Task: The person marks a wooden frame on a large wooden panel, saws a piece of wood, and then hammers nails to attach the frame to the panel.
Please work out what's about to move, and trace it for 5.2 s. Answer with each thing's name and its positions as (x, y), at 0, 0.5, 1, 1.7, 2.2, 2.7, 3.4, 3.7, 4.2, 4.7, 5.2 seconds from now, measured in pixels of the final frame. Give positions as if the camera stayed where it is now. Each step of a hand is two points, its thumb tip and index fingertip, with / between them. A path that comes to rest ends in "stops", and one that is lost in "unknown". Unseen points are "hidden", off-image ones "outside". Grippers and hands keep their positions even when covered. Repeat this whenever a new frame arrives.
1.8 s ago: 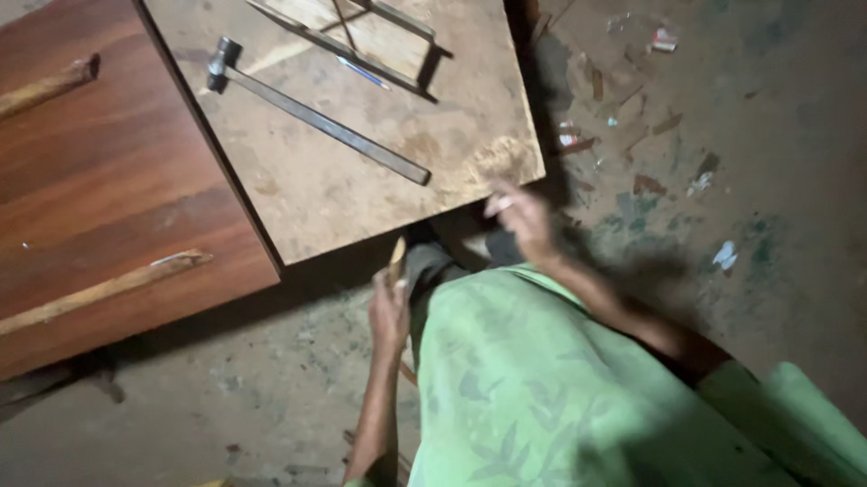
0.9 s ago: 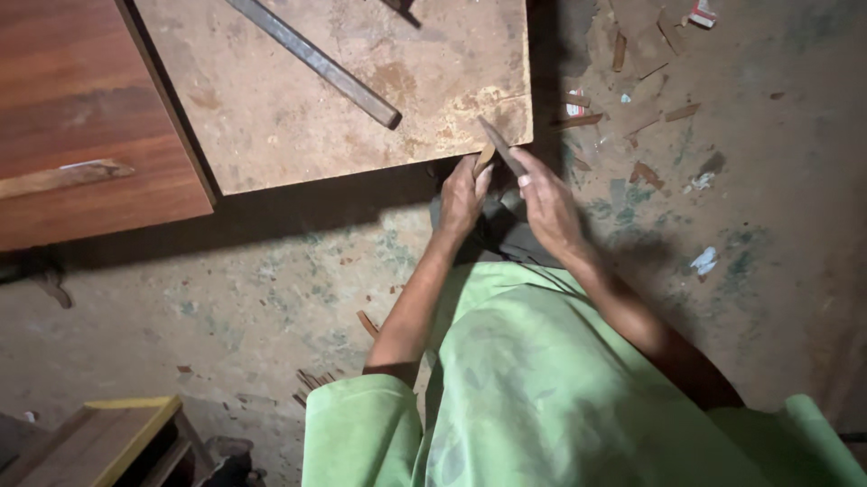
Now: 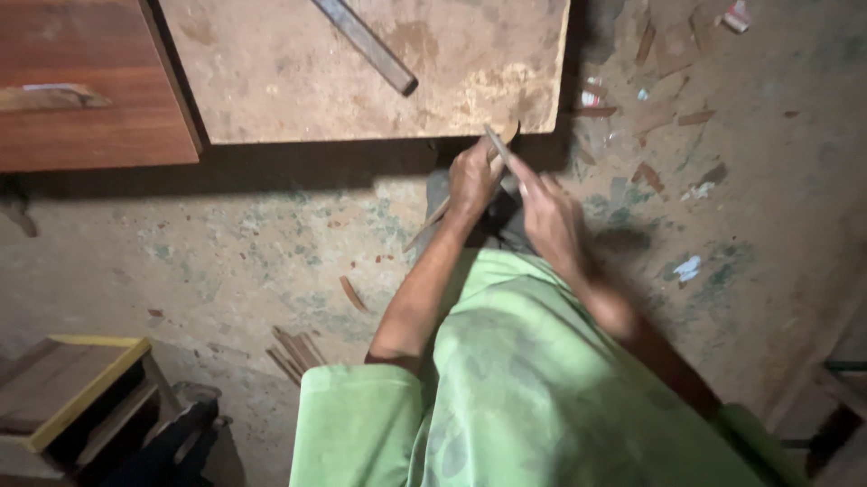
pointed metal file: (501, 149) (491, 118) (494, 115) (504, 106) (506, 118) (507, 156) (507, 103) (502, 101) (509, 154) (502, 125) (494, 97)
right hand: (524, 175)/(511, 144) (518, 164)/(505, 133) (523, 167)/(508, 136) (529, 161)/(518, 131) (530, 157)/(521, 130) (528, 158)/(515, 127) (530, 158)/(519, 131) (527, 160)/(516, 128) (532, 162)/(516, 128) (528, 156)/(515, 128) (524, 160)/(512, 130)

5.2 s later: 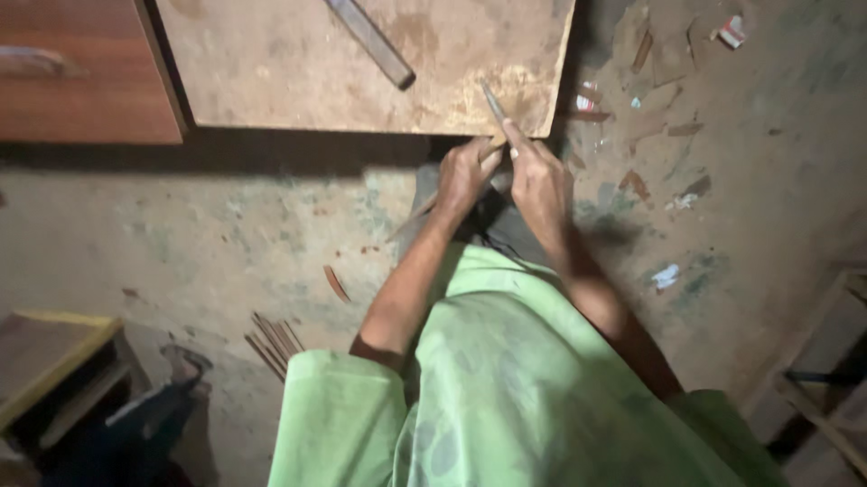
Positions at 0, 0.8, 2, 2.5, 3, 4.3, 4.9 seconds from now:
pointed metal file: (497, 111) (497, 145) (485, 128) (539, 109) (511, 146) (471, 134) (436, 102)
wooden molding strip with mitered end: (442, 193) (444, 193) (441, 189) (439, 193) (430, 211) stops
left hand: (499, 158)/(495, 147) (496, 150)/(491, 144) (492, 149)/(489, 139) (492, 146)/(486, 133) (497, 148)/(476, 139) stops
right hand: (521, 175)/(512, 145) (519, 171)/(507, 140) (513, 159)/(502, 130) (561, 145)/(559, 113) (546, 167)/(543, 136) (528, 140)/(517, 111) (528, 119)/(518, 83)

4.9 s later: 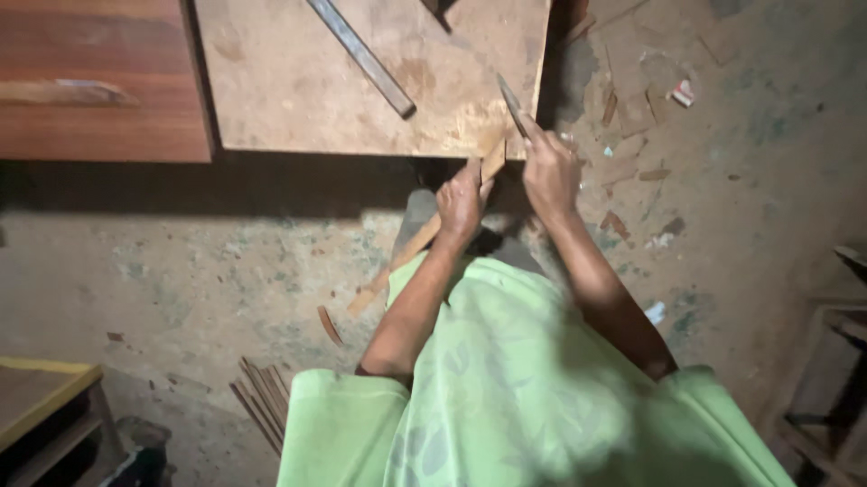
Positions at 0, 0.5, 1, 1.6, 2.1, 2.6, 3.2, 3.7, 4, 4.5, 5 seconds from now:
pointed metal file: (513, 107) outside outside outside outside outside outside stops
wooden molding strip with mitered end: (429, 230) (266, 166) (138, 63) (139, 111) (66, 69) (101, 112) (91, 95) (123, 112) (75, 94) (61, 64) (122, 96)
short blue pencil: hidden outside outside outside outside outside outside outside outside (150, 49) (193, 134)
left hand: (494, 181)/(478, 169) (300, 113)/(291, 78) (148, 57)/(147, 35) (123, 82)/(152, 119) (33, 53)/(99, 76) (99, 110)/(108, 127) (84, 81)/(96, 104) (109, 81)/(139, 121) (71, 82)/(96, 100) outside outside
right hand: (531, 157)/(525, 126) (401, 84)/(406, 53) outside outside outside outside outside outside outside (172, 96)/(173, 81) (182, 148)/(204, 140)

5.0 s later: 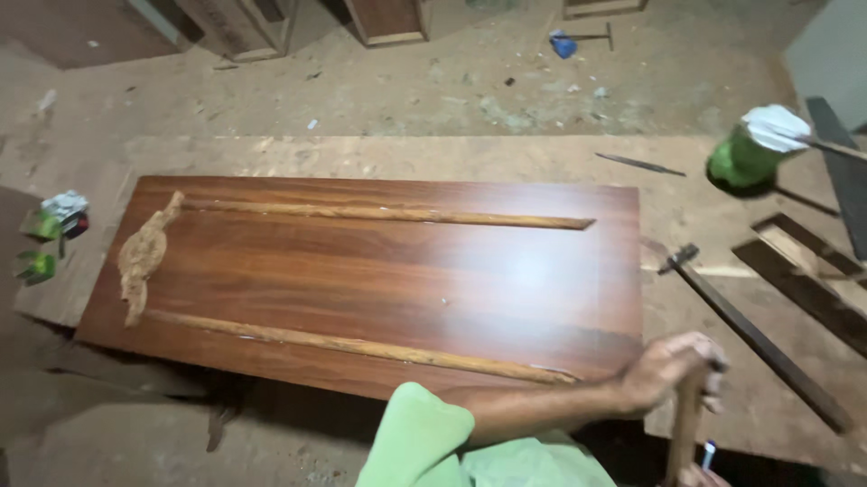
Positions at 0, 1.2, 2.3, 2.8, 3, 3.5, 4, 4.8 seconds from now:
wooden molding strip with mitered end: (685, 426) (601, 348) (611, 347) (607, 345) (610, 346) (612, 340) (600, 342) (592, 347)
short blue pencil: (707, 459) (640, 414) (676, 422) (667, 431) (672, 432) (674, 427) (643, 428) (624, 417)
left hand: (705, 352)/(713, 371) (588, 331)/(616, 305) (597, 314)/(618, 302) (596, 315)/(614, 287) (596, 317)/(614, 291) (595, 309)/(614, 284) (590, 310)/(612, 290) (580, 310)/(605, 287)
right hand: (658, 460)/(667, 451) (591, 435)/(615, 421) (605, 440)/(630, 434) (603, 440)/(631, 430) (609, 441)/(636, 430) (611, 433)/(639, 422) (587, 448)/(613, 443) (579, 456)/(604, 445)

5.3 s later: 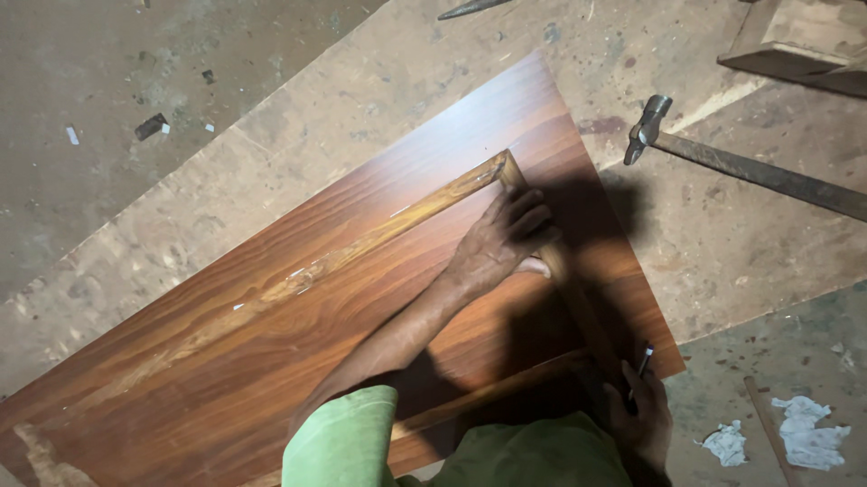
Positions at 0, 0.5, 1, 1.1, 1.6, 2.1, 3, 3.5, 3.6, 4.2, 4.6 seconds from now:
wooden molding strip with mitered end: (570, 284) (570, 281) (565, 282) (565, 282) (561, 287) (572, 309) (610, 328) (621, 329) (604, 319) stops
short blue pencil: (643, 364) (642, 360) (639, 357) (640, 357) (634, 362) (666, 373) (700, 426) (705, 422) (710, 415) (683, 386) (685, 386)
left hand: (541, 276)/(554, 231) (542, 275)/(556, 226) (540, 274)/(551, 226) (540, 274)/(551, 228) (534, 276)/(544, 233) (536, 282)/(547, 243) (569, 300)/(567, 253) (575, 302)/(571, 251) (580, 301)/(571, 250) (585, 302)/(575, 252) (578, 300)/(571, 253)
right hand: (609, 388)/(628, 364) (607, 382)/(626, 360) (605, 381)/(623, 357) (607, 380)/(625, 357) (597, 383)/(617, 360) (606, 393)/(644, 366) (700, 427)/(703, 423) (694, 425)/(705, 409) (689, 435)/(717, 405) (674, 377)/(672, 371) (675, 378)/(673, 372)

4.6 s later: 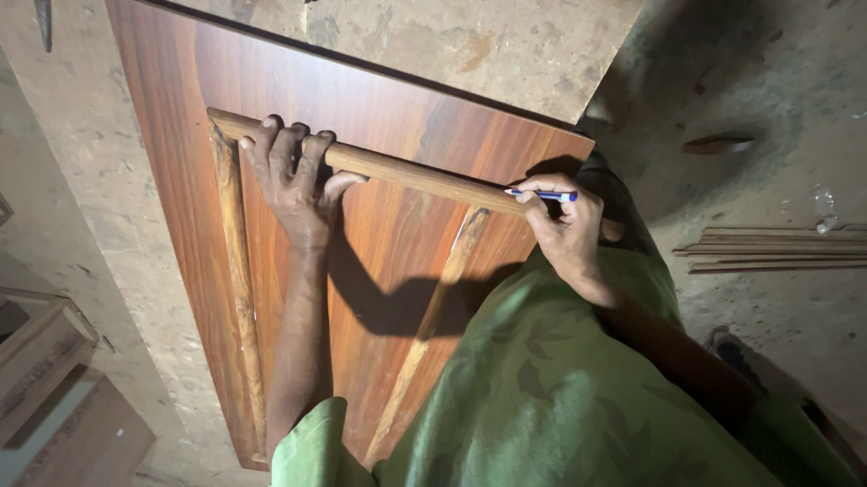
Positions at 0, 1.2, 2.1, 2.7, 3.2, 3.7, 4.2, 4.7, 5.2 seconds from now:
wooden molding strip with mitered end: (413, 176) (414, 167) (406, 166) (396, 163) (390, 168) stops
short blue pencil: (542, 195) (566, 201) (552, 195) (546, 196) (529, 227) (488, 227) (480, 227) (482, 223) (547, 197)
left hand: (367, 177)/(330, 138) (364, 168)/(322, 130) (357, 168)/(316, 129) (357, 164)/(320, 125) (357, 169)/(320, 130) stops
right hand: (526, 192)/(522, 187) (545, 199)/(544, 190) (533, 209)/(536, 200) (522, 223)/(525, 187) (528, 232)/(512, 204) (479, 227)/(467, 214) (473, 222)/(464, 211) (473, 220)/(463, 209) (529, 198)/(520, 181)

